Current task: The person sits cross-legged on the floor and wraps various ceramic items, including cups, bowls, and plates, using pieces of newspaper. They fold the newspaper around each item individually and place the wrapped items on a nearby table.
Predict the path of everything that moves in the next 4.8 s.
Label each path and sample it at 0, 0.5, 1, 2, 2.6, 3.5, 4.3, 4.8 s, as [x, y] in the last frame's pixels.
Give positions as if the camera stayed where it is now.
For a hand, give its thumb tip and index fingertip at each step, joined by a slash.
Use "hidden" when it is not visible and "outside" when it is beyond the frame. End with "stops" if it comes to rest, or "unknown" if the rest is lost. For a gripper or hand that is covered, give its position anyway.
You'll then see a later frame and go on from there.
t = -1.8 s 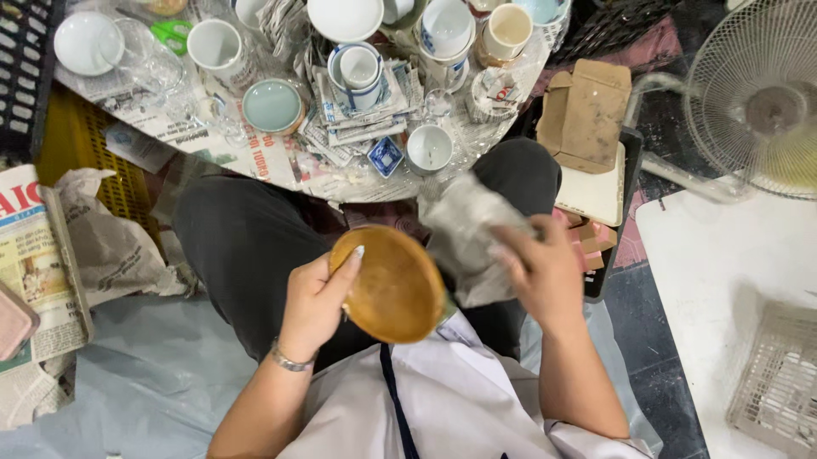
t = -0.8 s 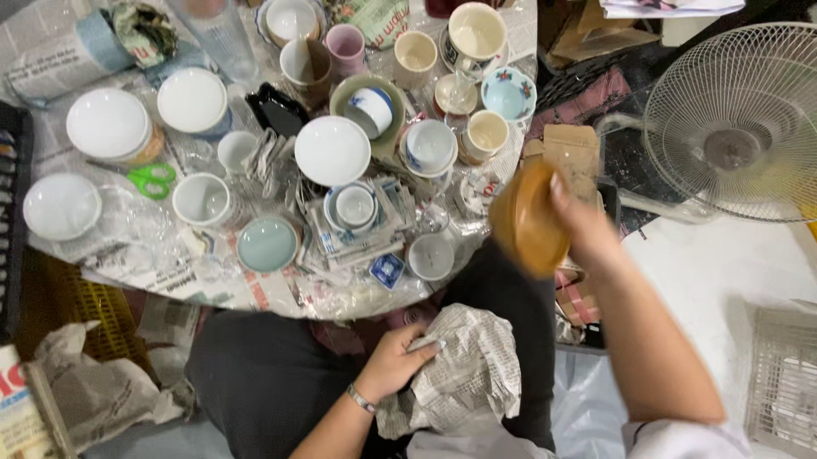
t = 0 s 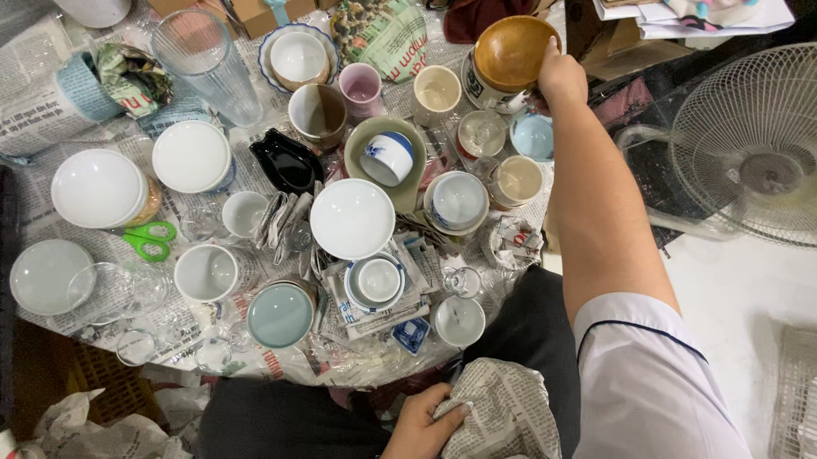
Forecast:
torn newspaper sheet with blue headline: [502, 411] [502, 413] [558, 431] [548, 438] [531, 433] [529, 451] [525, 431] [534, 458]
left hand: [465, 410]/[463, 399] [465, 405]/[461, 392] [505, 410]/[495, 392] outside/[530, 429] [466, 415]/[482, 392] outside outside/[528, 444] outside
right hand: [556, 41]/[551, 72] [543, 48]/[560, 75] outside outside/[579, 457] outside/[599, 441] [603, 447]/[577, 419] [607, 425]/[564, 416] outside

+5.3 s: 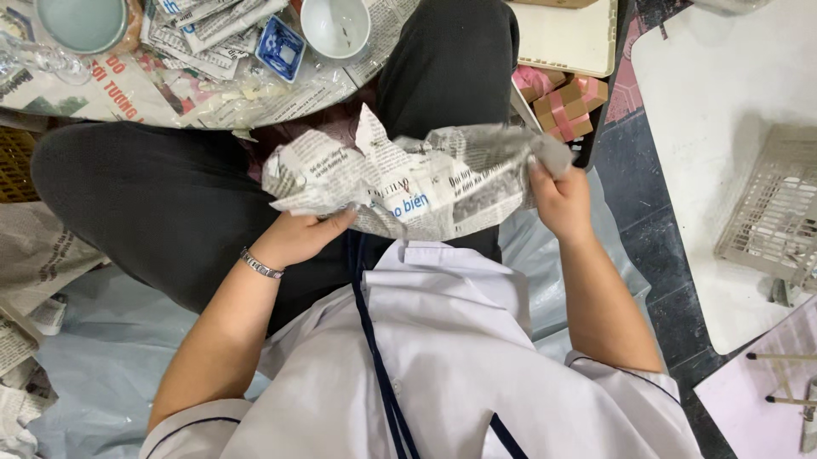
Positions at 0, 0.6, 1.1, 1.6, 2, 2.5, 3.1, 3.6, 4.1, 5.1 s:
torn newspaper sheet with blue headline: [415, 181] [411, 157] [423, 142] [430, 146] [438, 152] [481, 135] [479, 164] [514, 286] [436, 237] [455, 149]
left hand: [351, 213]/[355, 187] [355, 174]/[300, 141] [477, 214]/[471, 146] [458, 205]/[421, 129] [458, 202]/[422, 127] [466, 208]/[438, 138] [420, 165]/[424, 160] [432, 154]/[442, 141] [385, 214]/[420, 211] [392, 189]/[410, 186]
right hand: [533, 166]/[527, 164] [518, 135]/[536, 138] [514, 139]/[528, 144] [540, 140]/[541, 132] [465, 237]/[496, 191] [557, 155]/[558, 138] [567, 137]/[565, 119] [560, 259]/[542, 238] [478, 292]/[450, 292] [489, 156]/[505, 146]

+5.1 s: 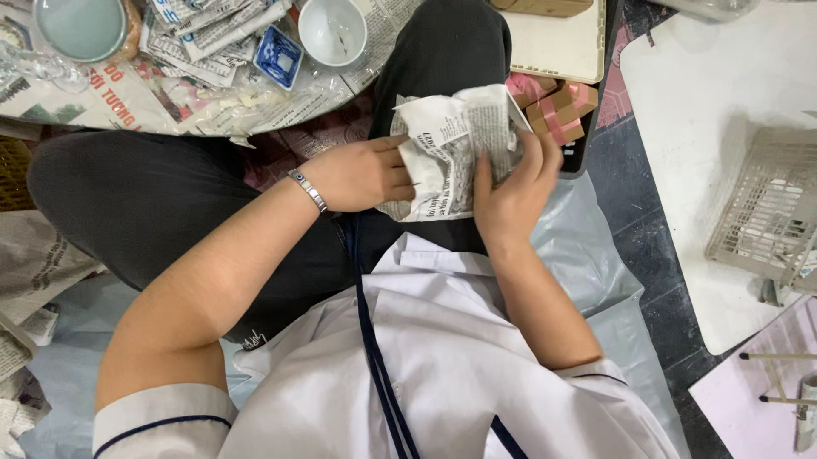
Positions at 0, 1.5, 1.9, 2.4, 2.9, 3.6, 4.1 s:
torn newspaper sheet with blue headline: [453, 153] [451, 160] [451, 163] [453, 186] [447, 172] [451, 204] [454, 224]
left hand: [391, 193]/[409, 190] [430, 196]/[425, 138] [435, 183]/[385, 101] [417, 196]/[435, 126] [422, 170]/[424, 160] [397, 215]/[432, 210] [420, 251]/[433, 194]
right hand: [487, 159]/[503, 149] [469, 165]/[494, 121] [474, 177]/[482, 148] [481, 194]/[481, 185] [480, 176]/[476, 150] [519, 177]/[514, 137] [496, 206]/[488, 190]

